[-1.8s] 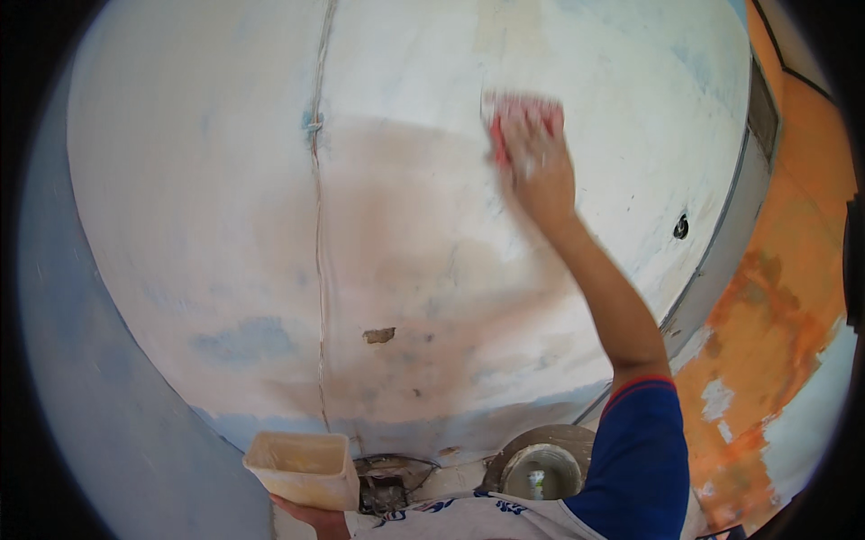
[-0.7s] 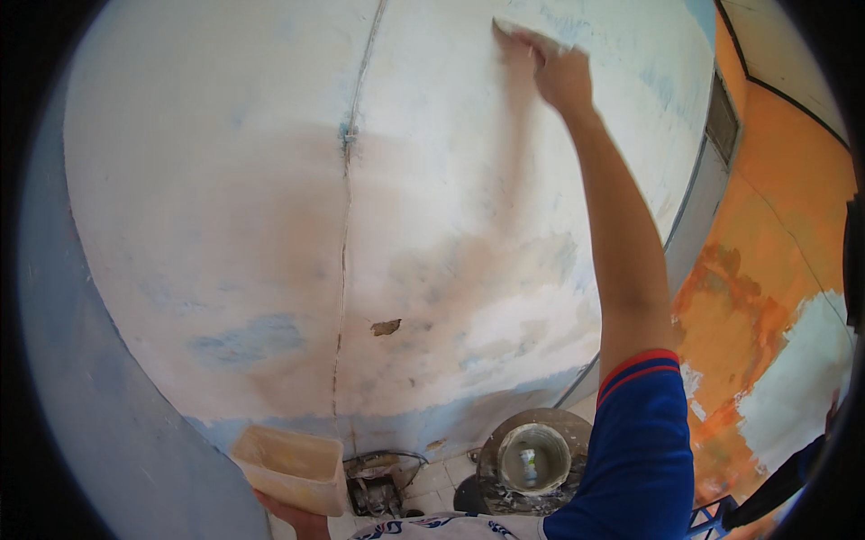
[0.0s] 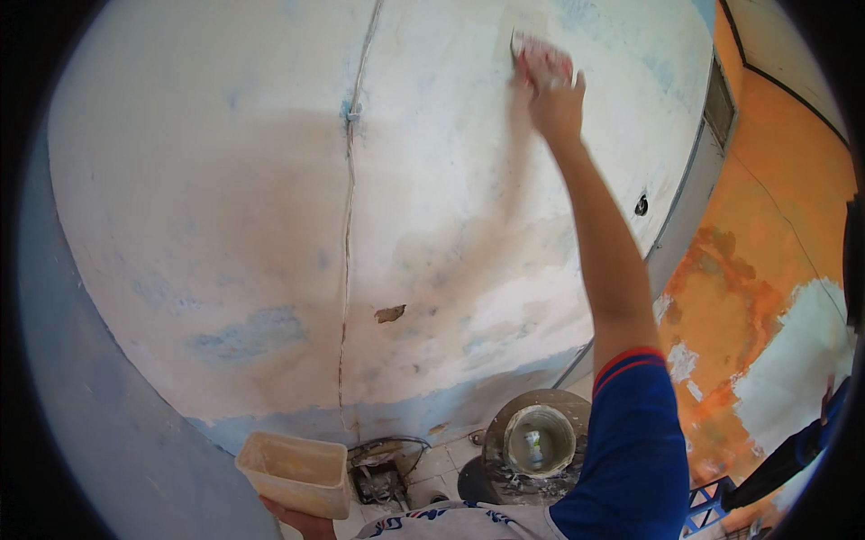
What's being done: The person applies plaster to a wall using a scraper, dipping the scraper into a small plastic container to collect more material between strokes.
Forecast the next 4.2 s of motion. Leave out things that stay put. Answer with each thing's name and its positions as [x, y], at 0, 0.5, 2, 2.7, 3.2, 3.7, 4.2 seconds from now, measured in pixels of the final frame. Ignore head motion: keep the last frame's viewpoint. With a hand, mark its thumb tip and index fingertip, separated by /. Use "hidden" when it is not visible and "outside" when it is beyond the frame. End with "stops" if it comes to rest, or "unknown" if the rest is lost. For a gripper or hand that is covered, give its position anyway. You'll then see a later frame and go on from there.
red plastic scraper: [542, 62] [550, 28] [576, 104] [560, 112] [492, 279] [371, 421] [303, 455]
rectangular plastic plaster container: [293, 474] [305, 459] [340, 437] [337, 452] [333, 457] [309, 432] hidden
left hand: [259, 497]/[271, 465] [269, 484]/[284, 454] [298, 455]/[317, 425] [294, 469]/[313, 440] [282, 468]/[304, 439] [250, 452]/[271, 407] unknown
right hand: [536, 81]/[527, 51] [558, 42]/[545, 21] [567, 110]/[556, 89] [554, 118]/[541, 97] [495, 291]/[493, 274] [396, 436]/[395, 410] [315, 459]/[306, 446]

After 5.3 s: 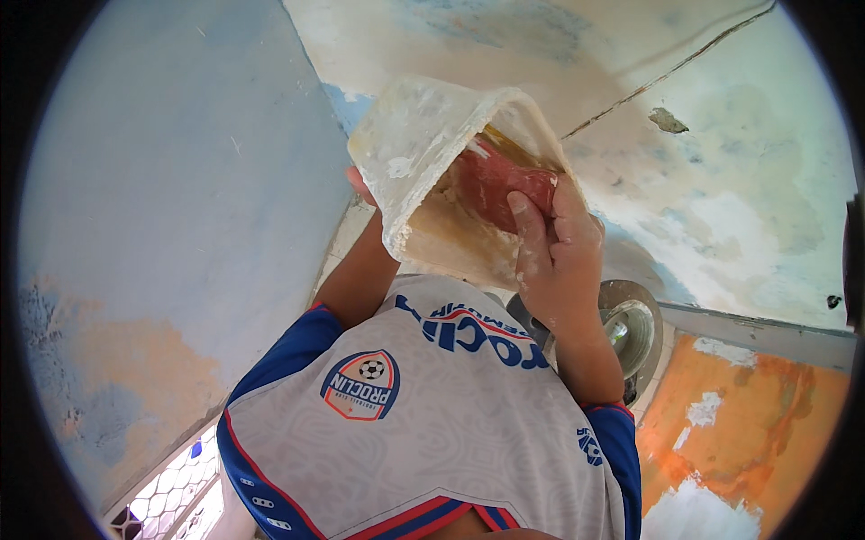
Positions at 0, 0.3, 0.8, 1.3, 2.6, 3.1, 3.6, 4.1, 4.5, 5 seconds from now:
red plastic scraper: [503, 182] [492, 190] [478, 201] [565, 185] [744, 131] [783, 146] hidden hidden hidden hidden
rectangular plastic plaster container: hidden hidden hidden [460, 151] [598, 72] [589, 105] [539, 107] [510, 121] [527, 157] [549, 165]
right hand: [514, 198]/[518, 185] [507, 203]/[508, 192] [500, 228]/[500, 208] [607, 213]/[608, 182] [769, 157]/[768, 125] [803, 174]/[800, 140] unknown

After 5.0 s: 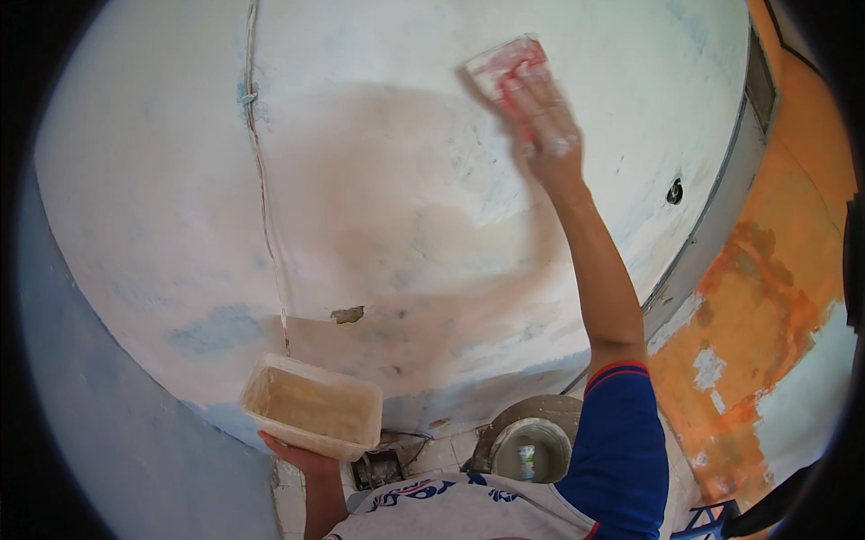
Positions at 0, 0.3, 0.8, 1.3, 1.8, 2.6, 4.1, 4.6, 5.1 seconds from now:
red plastic scraper: [511, 78] [451, 194] [481, 120] [508, 93] [508, 66] [442, 255] [482, 206] [470, 216] [522, 98]
rectangular plastic plaster container: [312, 408] [318, 402] [330, 403] hidden hidden [349, 404] [319, 424] [331, 411] [347, 398]
left hand: [261, 432]/[279, 395] [268, 429]/[285, 389] [275, 424]/[295, 385] unknown
right hand: [523, 129]/[515, 103] [471, 224]/[457, 207] [478, 191]/[469, 165] [509, 156]/[501, 133] [514, 129]/[509, 97] [476, 257]/[458, 243] [517, 216]/[496, 186] [507, 226]/[479, 202] [548, 126]/[529, 96]

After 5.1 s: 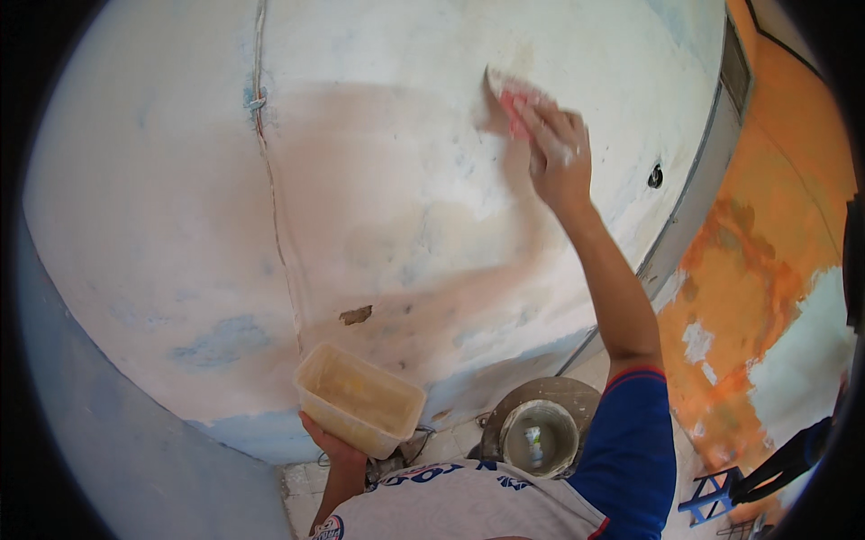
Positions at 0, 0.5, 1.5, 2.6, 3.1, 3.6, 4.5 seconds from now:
red plastic scraper: [518, 101] [505, 106] [507, 142] [474, 155] [444, 278] [367, 392] [285, 455]
rectangular plastic plaster container: [358, 400] [364, 406] [367, 424] [367, 427] [356, 390] [337, 425] [278, 498]
left hand: [302, 411]/[325, 383] [307, 423]/[328, 392] [312, 445]/[331, 410] [314, 450]/[330, 417] [293, 419]/[312, 383] [263, 436]/[291, 395] [208, 490]/[235, 467]
right hand: [542, 127]/[525, 99] [538, 123]/[518, 94] [502, 175]/[492, 147] [491, 191]/[493, 186] [466, 303]/[474, 279] [380, 373]/[367, 351] [288, 441]/[271, 414]

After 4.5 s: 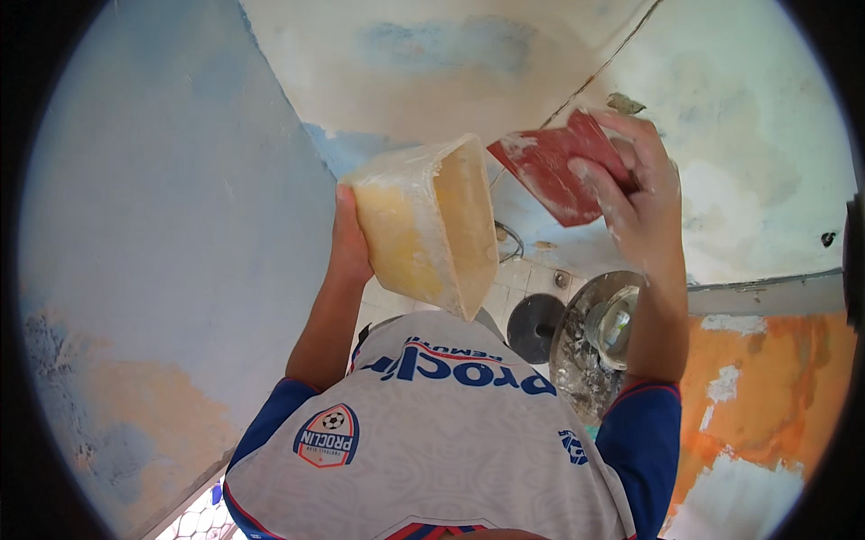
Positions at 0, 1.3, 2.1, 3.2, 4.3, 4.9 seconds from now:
red plastic scraper: [560, 167] [495, 208] [501, 246] [474, 280] [478, 313] [645, 198]
rectangular plastic plaster container: [424, 225] [412, 255] [417, 240] [391, 244] [384, 270] [399, 202]
left hand: [334, 185]/[387, 171] [338, 209]/[368, 200] [334, 194]/[388, 189] [299, 246]/[331, 205] [310, 298]/[324, 236] [339, 211]/[377, 173]
right hand: [581, 154]/[586, 115] [506, 206]/[486, 170] [513, 234]/[491, 205] [484, 273]/[456, 254] [488, 285]/[472, 248] [663, 216]/[668, 185]

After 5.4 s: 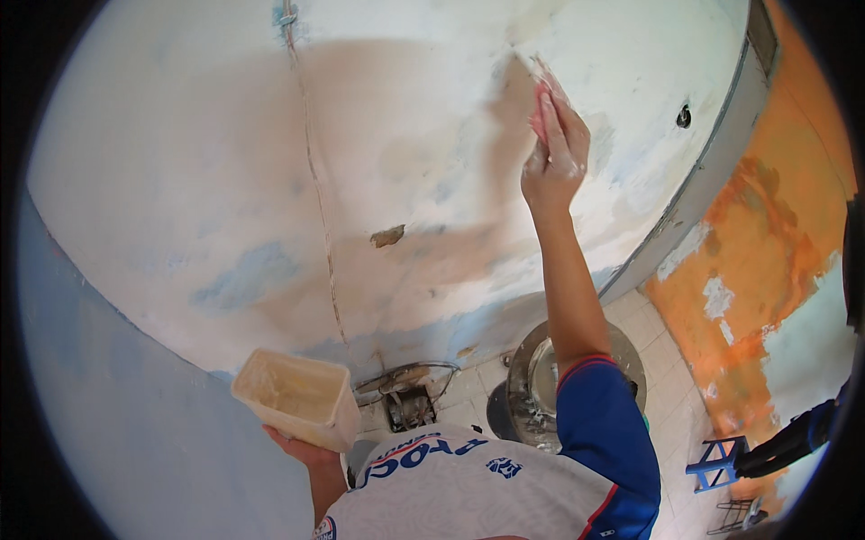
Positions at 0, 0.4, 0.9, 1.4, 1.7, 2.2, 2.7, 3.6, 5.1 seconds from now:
red plastic scraper: [542, 101] [508, 129] [527, 125] [559, 78] [502, 147] [538, 116] [550, 103] [549, 84] [537, 120]
rectangular plastic plaster container: [296, 398] [297, 385] [298, 381] [300, 377] [304, 383] [309, 382] [304, 382] [302, 385] [300, 390]
left hand: [263, 423]/[277, 387] [263, 404]/[277, 370] [266, 390]/[281, 362] [267, 382]/[282, 358] [272, 393]/[284, 369] [268, 394]/[286, 362] [265, 393]/[282, 364] [264, 396]/[283, 367] [261, 402]/[278, 372]
right hand: [545, 129]/[541, 99] [522, 155]/[501, 126] [525, 153]/[509, 121] [562, 121]/[551, 88] [525, 176]/[500, 146] [545, 150]/[534, 117] [555, 136]/[541, 107] [540, 135]/[538, 106] [532, 143]/[521, 114]

